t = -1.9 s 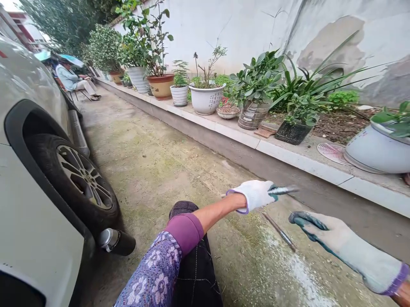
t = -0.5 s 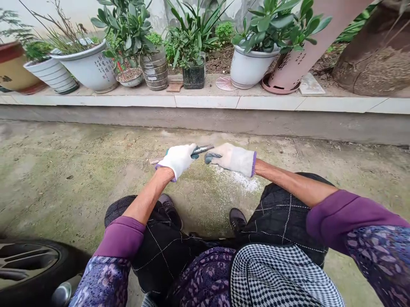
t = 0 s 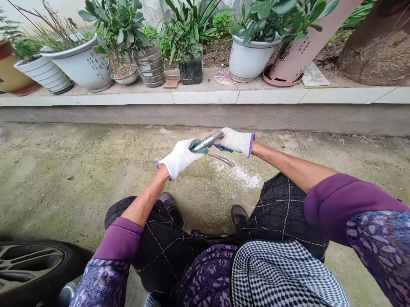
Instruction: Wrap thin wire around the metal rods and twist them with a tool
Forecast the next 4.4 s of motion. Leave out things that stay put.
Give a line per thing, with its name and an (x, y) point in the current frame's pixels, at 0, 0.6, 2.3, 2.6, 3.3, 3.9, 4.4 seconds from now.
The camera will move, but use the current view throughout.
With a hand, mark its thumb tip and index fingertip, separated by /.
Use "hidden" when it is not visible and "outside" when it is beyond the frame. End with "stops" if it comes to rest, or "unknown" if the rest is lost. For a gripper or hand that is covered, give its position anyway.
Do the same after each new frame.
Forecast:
thick metal rod wound with silver wire: (202, 145) (208, 154) (194, 136) (204, 136) (202, 139) (190, 141) (203, 144)
thin metal rod with wire: (220, 158) (217, 167) (206, 188) (205, 186) (202, 182) (209, 180) (212, 179)
left hand: (205, 154)/(201, 152) (207, 162)/(206, 159) (200, 143)/(201, 139) (211, 148)/(208, 140) (208, 151)/(209, 147) (190, 150)/(189, 147) (199, 154)/(199, 150)
right hand: (211, 144)/(210, 147) (215, 142)/(212, 146) (203, 149)/(205, 153) unknown

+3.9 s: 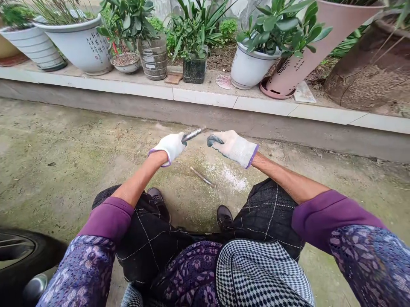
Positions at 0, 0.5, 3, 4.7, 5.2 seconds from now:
thick metal rod wound with silver wire: (187, 137) (200, 141) (204, 140) (199, 140) (199, 155)
thin metal rod with wire: (202, 177) (204, 177) (211, 175) (216, 181) (217, 179)
left hand: (186, 146)/(185, 143) (195, 151)/(195, 147) (200, 151)/(200, 146) (194, 150)/(193, 147) (190, 157)/(192, 155)
right hand: (212, 143)/(210, 148) (211, 148)/(208, 153) (210, 146)/(206, 148) (208, 154)/(206, 158) (213, 142)/(210, 146)

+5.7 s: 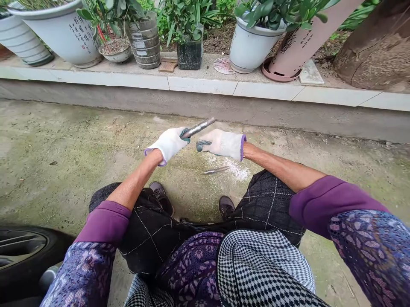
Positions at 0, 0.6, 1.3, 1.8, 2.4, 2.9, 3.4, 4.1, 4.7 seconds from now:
thick metal rod wound with silver wire: (191, 132) (198, 131) (201, 140) (192, 142) (195, 126) (195, 136) (193, 131) (188, 132) (192, 130)
thin metal rod with wire: (217, 171) (217, 174) (217, 178) (217, 180) (215, 182) (214, 182) (215, 182) (212, 181) (210, 181)
left hand: (187, 141)/(187, 137) (195, 143)/(195, 139) (192, 149)/(194, 145) (184, 146)/(186, 143) (194, 131)/(197, 133) (203, 148)/(202, 142) (197, 138)/(194, 140) (191, 137)/(189, 137) (196, 140)/(193, 139)

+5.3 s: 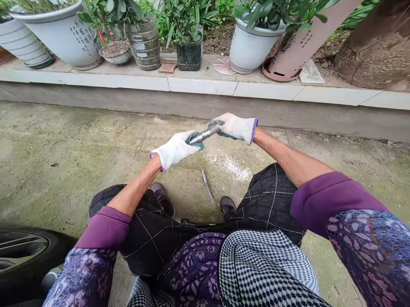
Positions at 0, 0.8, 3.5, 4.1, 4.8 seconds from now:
thick metal rod wound with silver wire: (199, 138) (198, 139) (192, 139) (190, 134) (190, 128)
thin metal rod with wire: (208, 185) (206, 185) (196, 171) stops
left hand: (201, 147)/(199, 145) (200, 152)/(200, 147) (191, 145)/(190, 141) (190, 141)/(188, 136) (193, 138)/(193, 130)
right hand: (214, 130)/(210, 135) (212, 135)/(208, 139) (202, 143)/(202, 147) unknown

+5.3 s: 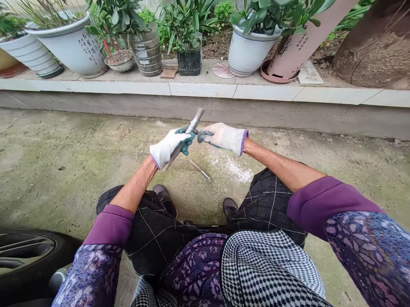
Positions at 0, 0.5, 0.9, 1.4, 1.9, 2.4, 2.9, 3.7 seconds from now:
thick metal rod wound with silver wire: (188, 131) (193, 137) (159, 114) (213, 120) (217, 138) (197, 122) (196, 132) (195, 127)
thin metal rod with wire: (201, 171) (205, 166) (211, 167) (210, 170) (215, 177) (206, 168) (207, 163) (210, 156)
left hand: (196, 139)/(195, 138) (197, 145)/(197, 136) (172, 108)/(174, 100) (219, 132)/(219, 120) (227, 134)/(235, 149) (198, 132)/(195, 135) (198, 140)/(197, 138) (197, 135)/(194, 136)
right hand: (202, 140)/(200, 144) (197, 149)/(200, 152) (211, 137)/(203, 135) (209, 123)/(212, 128) (232, 108)/(221, 120) (213, 133)/(212, 137) (213, 136)/(209, 140) (206, 140)/(204, 146)

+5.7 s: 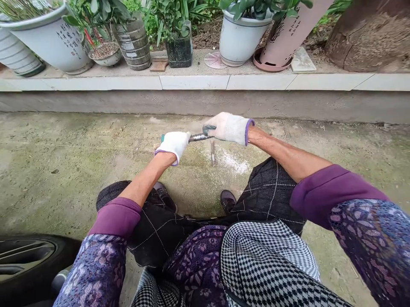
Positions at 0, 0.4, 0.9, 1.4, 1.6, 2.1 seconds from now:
thick metal rod wound with silver wire: (193, 138) (202, 132) (193, 139) (195, 120) (193, 128) (200, 138)
left hand: (186, 142)/(188, 141) (194, 140)/(192, 140) (184, 142)/(186, 141) (193, 134)/(192, 135) (187, 136)/(185, 136) (190, 142)/(189, 143)
right hand: (207, 132)/(208, 136) (207, 132)/(205, 136) (204, 135)/(204, 139) (203, 131)/(201, 134) (198, 140)/(197, 142) (206, 130)/(204, 133)

